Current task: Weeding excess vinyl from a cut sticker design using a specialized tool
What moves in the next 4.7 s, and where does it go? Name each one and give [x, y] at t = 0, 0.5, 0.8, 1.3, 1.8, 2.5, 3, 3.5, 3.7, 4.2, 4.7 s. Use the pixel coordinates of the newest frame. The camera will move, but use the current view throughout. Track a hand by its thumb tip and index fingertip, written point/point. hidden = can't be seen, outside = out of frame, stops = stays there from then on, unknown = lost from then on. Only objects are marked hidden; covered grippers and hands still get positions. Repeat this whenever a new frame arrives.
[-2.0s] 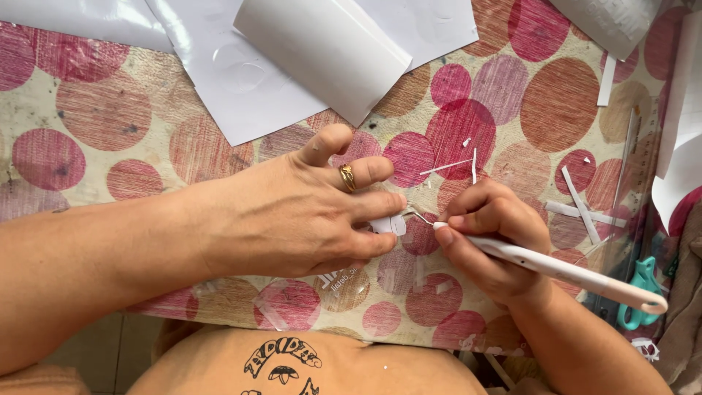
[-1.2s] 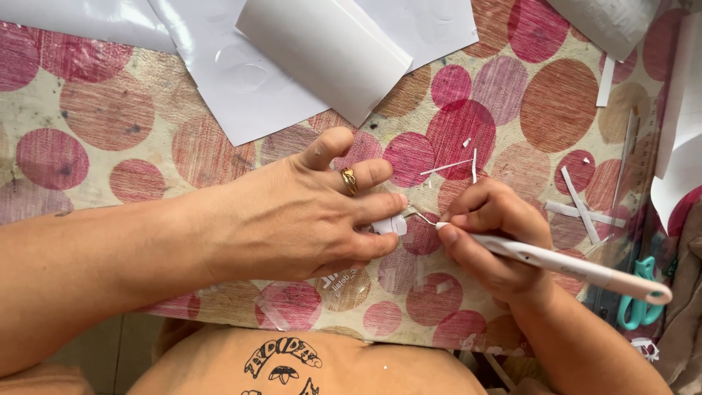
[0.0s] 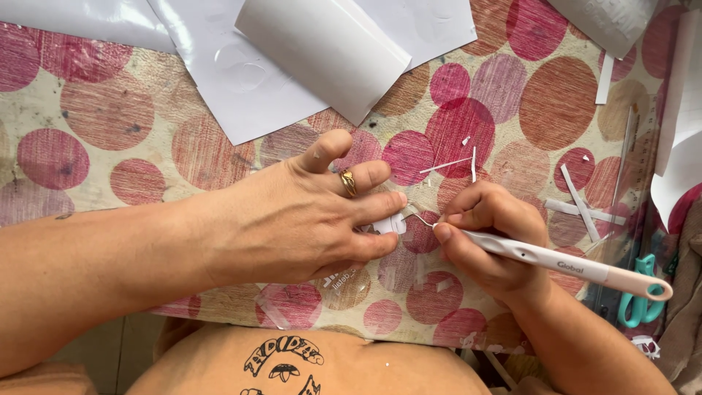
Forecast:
right hand: [438, 227]/[464, 233] [436, 229]/[465, 235] [439, 232]/[471, 240] [438, 234]/[470, 241] [439, 231]/[465, 237] [441, 231]/[472, 239] [439, 231]/[469, 240] [442, 233]/[475, 242] [442, 230]/[470, 237] [440, 232]/[472, 243] [441, 234]/[473, 245]

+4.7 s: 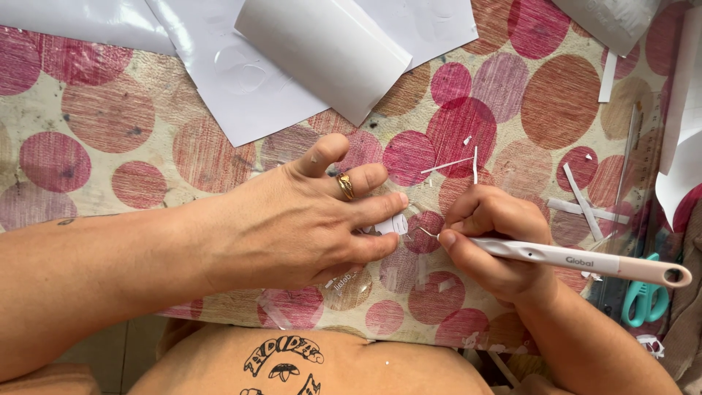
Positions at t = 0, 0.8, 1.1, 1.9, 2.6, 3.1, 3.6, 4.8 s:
white weeding hook tool: [555, 256] [585, 251] [559, 249] [610, 242] [585, 261] [666, 259] [674, 262] [551, 240]
clear sticker sheet with white lettering: [356, 263] [371, 267] [366, 265] [373, 252] [392, 263] [392, 263] [392, 263] [379, 262]
left hand: [356, 255]/[385, 241] [365, 262]/[408, 248] [370, 262]/[399, 229] [404, 197]/[415, 183] [438, 242]/[441, 222] [519, 137]/[467, 135] [538, 75]/[581, 88] [344, 233]/[355, 240]
right hand: [442, 234]/[473, 244] [473, 232]/[491, 240] [452, 228]/[473, 239] [522, 230]/[539, 234] [503, 230]/[519, 226] [628, 209]/[638, 203] [629, 212]/[643, 211] [460, 215]/[479, 219]

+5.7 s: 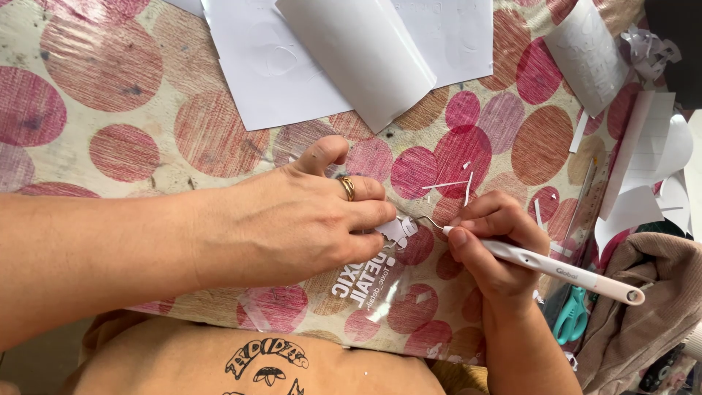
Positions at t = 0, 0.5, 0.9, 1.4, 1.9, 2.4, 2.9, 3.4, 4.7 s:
white weeding hook tool: [532, 261] [533, 259] [540, 266] [521, 280] [516, 280] [521, 267] [520, 271] [517, 278] [522, 273]
left hand: [334, 235]/[348, 244] [337, 236]/[349, 245] [344, 230]/[366, 237] [342, 241]/[354, 253] [351, 246]/[359, 253] [332, 239]/[374, 255] [337, 240]/[369, 256] stops
right hand: [453, 231]/[471, 237] [453, 231]/[471, 235] [475, 240]/[490, 233] [439, 247]/[463, 249] [432, 243]/[460, 252] stops

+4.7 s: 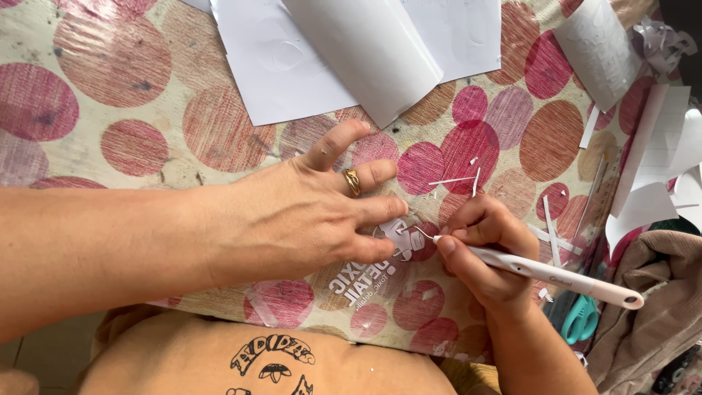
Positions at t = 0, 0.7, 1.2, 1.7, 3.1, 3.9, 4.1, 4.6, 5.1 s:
white weeding hook tool: [529, 269] [591, 250] [550, 257] [536, 282] [524, 268] [532, 266] [526, 269] [545, 261] [603, 253]
small white vinyl scrap: hidden [455, 227] [492, 161] [498, 162] stops
right hand: [441, 240]/[470, 250] [519, 225]/[535, 233] [505, 200]/[532, 206] [460, 254]/[477, 242] [442, 237]/[468, 247] [445, 241]/[472, 251] [441, 238]/[468, 247] [448, 253]/[471, 260] [531, 242]/[543, 248]

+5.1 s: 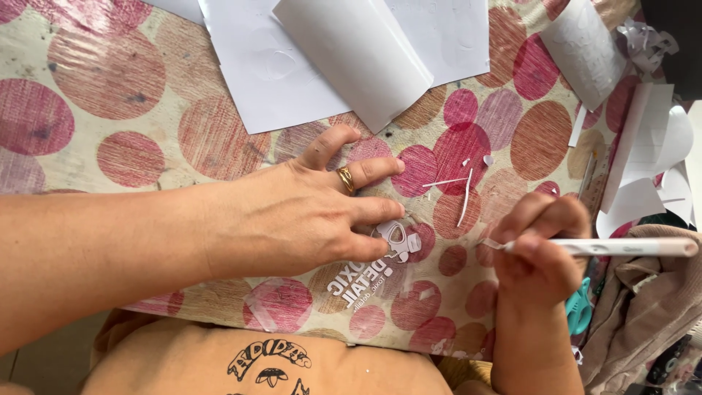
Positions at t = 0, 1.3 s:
white weeding hook tool: [592, 248] [615, 193]
clear sticker sheet with white lettering: [367, 269] [387, 255]
left hand: [345, 236]/[364, 254] [360, 240]/[366, 224]
right hand: [524, 240]/[535, 245] [587, 167]/[576, 167]

